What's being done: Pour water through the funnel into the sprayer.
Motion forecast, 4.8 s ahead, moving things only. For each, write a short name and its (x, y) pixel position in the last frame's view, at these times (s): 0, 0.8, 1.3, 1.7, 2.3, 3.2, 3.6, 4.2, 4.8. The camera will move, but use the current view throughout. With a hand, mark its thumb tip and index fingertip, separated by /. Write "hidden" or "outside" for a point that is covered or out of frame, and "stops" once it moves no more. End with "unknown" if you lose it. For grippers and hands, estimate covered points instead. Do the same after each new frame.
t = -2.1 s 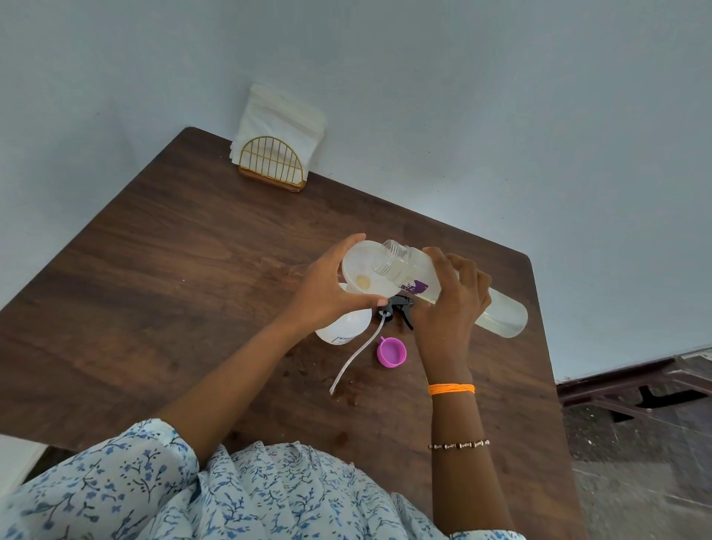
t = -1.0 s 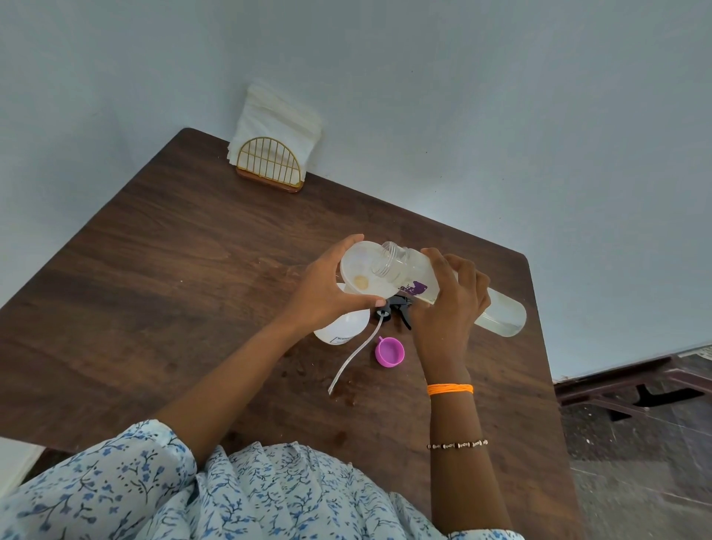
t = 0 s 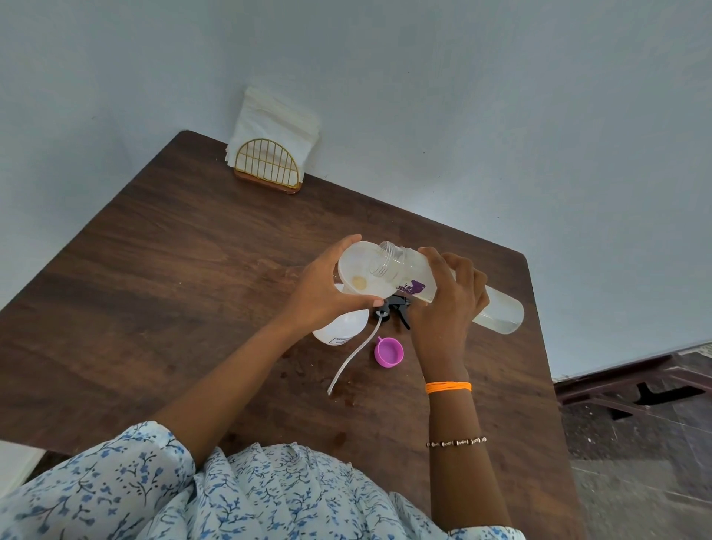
right hand: (409, 295)/(424, 252) (411, 298)/(423, 253) (415, 300)/(424, 253) (414, 300)/(425, 253) (414, 300)/(426, 253) (415, 300)/(424, 253) (413, 299)/(422, 252) (416, 301)/(422, 252) (421, 305)/(422, 251)

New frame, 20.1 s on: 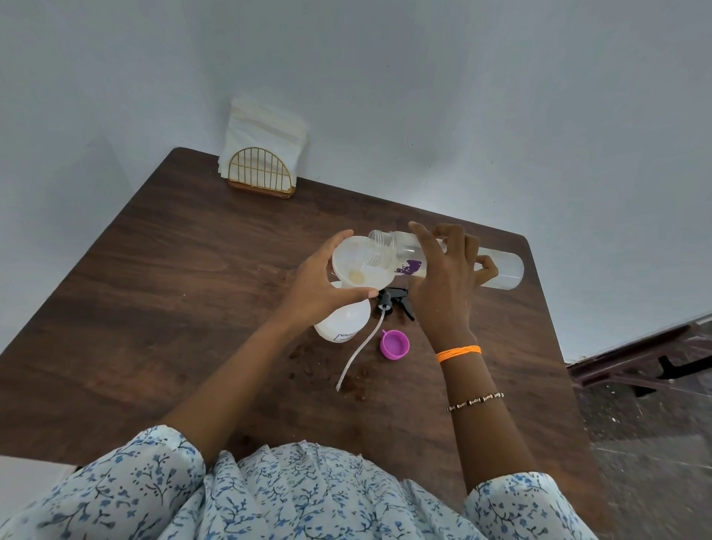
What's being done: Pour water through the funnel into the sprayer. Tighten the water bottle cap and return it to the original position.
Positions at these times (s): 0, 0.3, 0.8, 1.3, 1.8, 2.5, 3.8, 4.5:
clear water bottle with purple logo: (446, 259) (442, 260) (440, 252) (452, 188) (436, 103) (423, 76) (411, 79) (442, 22)
purple bottle cap: (395, 344) (395, 344) (395, 344) (395, 344) (395, 344) (395, 344) (465, 166) outside
left hand: (376, 290)/(353, 231) (375, 290)/(352, 230) (370, 270)/(348, 221) (379, 227)/(373, 185) (417, 169)/(403, 122) (422, 146)/(406, 104) (410, 148)/(389, 105) (438, 101)/(409, 48)
right hand: (425, 286)/(417, 228) (423, 283)/(418, 225) (421, 258)/(441, 231) (430, 194)/(461, 168) (424, 100)/(456, 69) (398, 310)/(419, 292) (450, 168)/(458, 149) outside

